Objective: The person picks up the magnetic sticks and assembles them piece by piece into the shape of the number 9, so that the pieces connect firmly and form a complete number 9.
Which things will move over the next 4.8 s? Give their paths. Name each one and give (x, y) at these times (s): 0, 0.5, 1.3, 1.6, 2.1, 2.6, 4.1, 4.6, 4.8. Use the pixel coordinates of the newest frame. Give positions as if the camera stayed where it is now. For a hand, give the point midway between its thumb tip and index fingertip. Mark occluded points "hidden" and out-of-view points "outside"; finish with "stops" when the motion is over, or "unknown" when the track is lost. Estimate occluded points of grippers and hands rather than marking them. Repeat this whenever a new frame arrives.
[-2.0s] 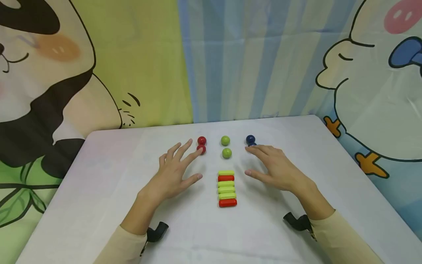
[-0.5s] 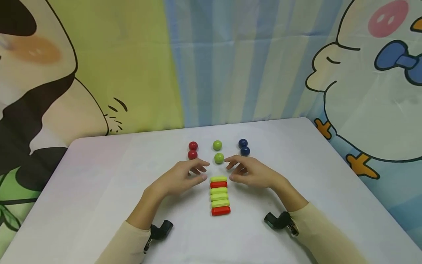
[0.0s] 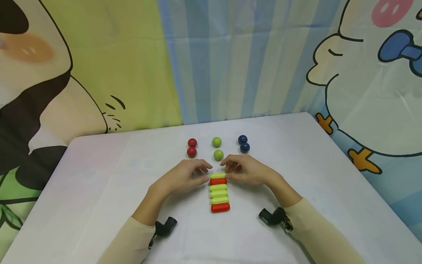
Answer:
yellow-green magnetic stick: (218, 176) (217, 176) (215, 173) (215, 171) stops
right hand: (223, 173) (221, 175) (219, 174) (219, 172) (218, 167) (218, 168) (238, 150) (242, 151) (242, 151)

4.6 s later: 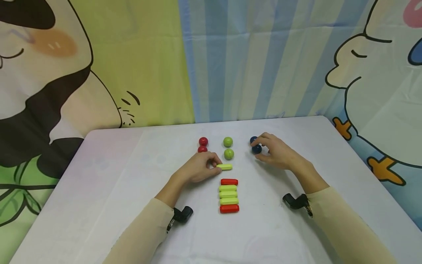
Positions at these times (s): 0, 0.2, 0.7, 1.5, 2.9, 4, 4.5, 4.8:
dark blue magnetic ball: (256, 149) (257, 148) (258, 154) (247, 159) (237, 165) stops
left hand: (219, 170) (219, 170) (219, 170) (219, 170) (218, 168) (203, 150) stops
right hand: (253, 152) (254, 152) (255, 157) (244, 162) (234, 167) stops

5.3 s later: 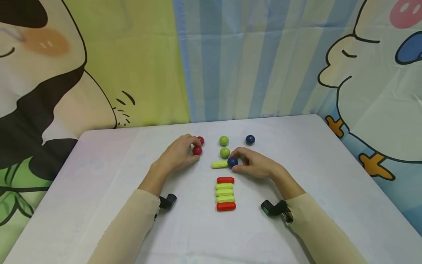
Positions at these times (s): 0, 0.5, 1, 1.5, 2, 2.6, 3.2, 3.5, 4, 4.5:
red magnetic ball: (197, 150) (194, 155) (199, 160) (207, 162) stops
left hand: (197, 153) (197, 156) (200, 161) (207, 164) (208, 163) (208, 163) (208, 163) (207, 161) (212, 165) (222, 175)

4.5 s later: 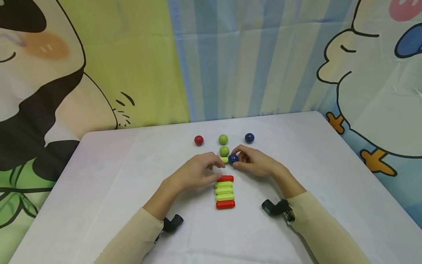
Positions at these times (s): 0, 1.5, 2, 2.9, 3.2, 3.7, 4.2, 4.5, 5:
red magnetic stick: (225, 178) (226, 178) (222, 173) (201, 174) (200, 170) (204, 172) (205, 173) (207, 170) (209, 167)
left hand: (221, 173) (226, 179) (222, 174) (200, 175) (196, 174) (199, 175) (200, 172) (202, 170) (204, 166)

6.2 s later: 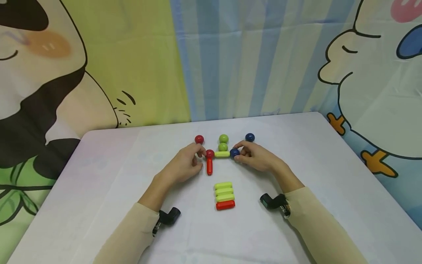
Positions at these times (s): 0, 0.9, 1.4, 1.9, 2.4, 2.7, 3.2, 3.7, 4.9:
red magnetic ball: (199, 139) (199, 139) (200, 140) (199, 140) (194, 143) (193, 146) (193, 158) (196, 165) (205, 177)
left hand: (201, 161) (197, 141) (199, 140) (199, 141) (195, 144) (194, 148) (194, 160) (197, 167) (205, 181)
right hand: (233, 154) (233, 154) (232, 154) (232, 154) (232, 151) (229, 146) (218, 154) (210, 157) (209, 161)

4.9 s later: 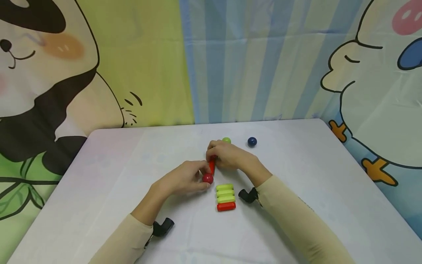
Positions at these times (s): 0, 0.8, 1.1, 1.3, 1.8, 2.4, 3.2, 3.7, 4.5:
right hand: (211, 163) (207, 161) (209, 158) (215, 157) (230, 159) (232, 157) (232, 153) (232, 154) (223, 186)

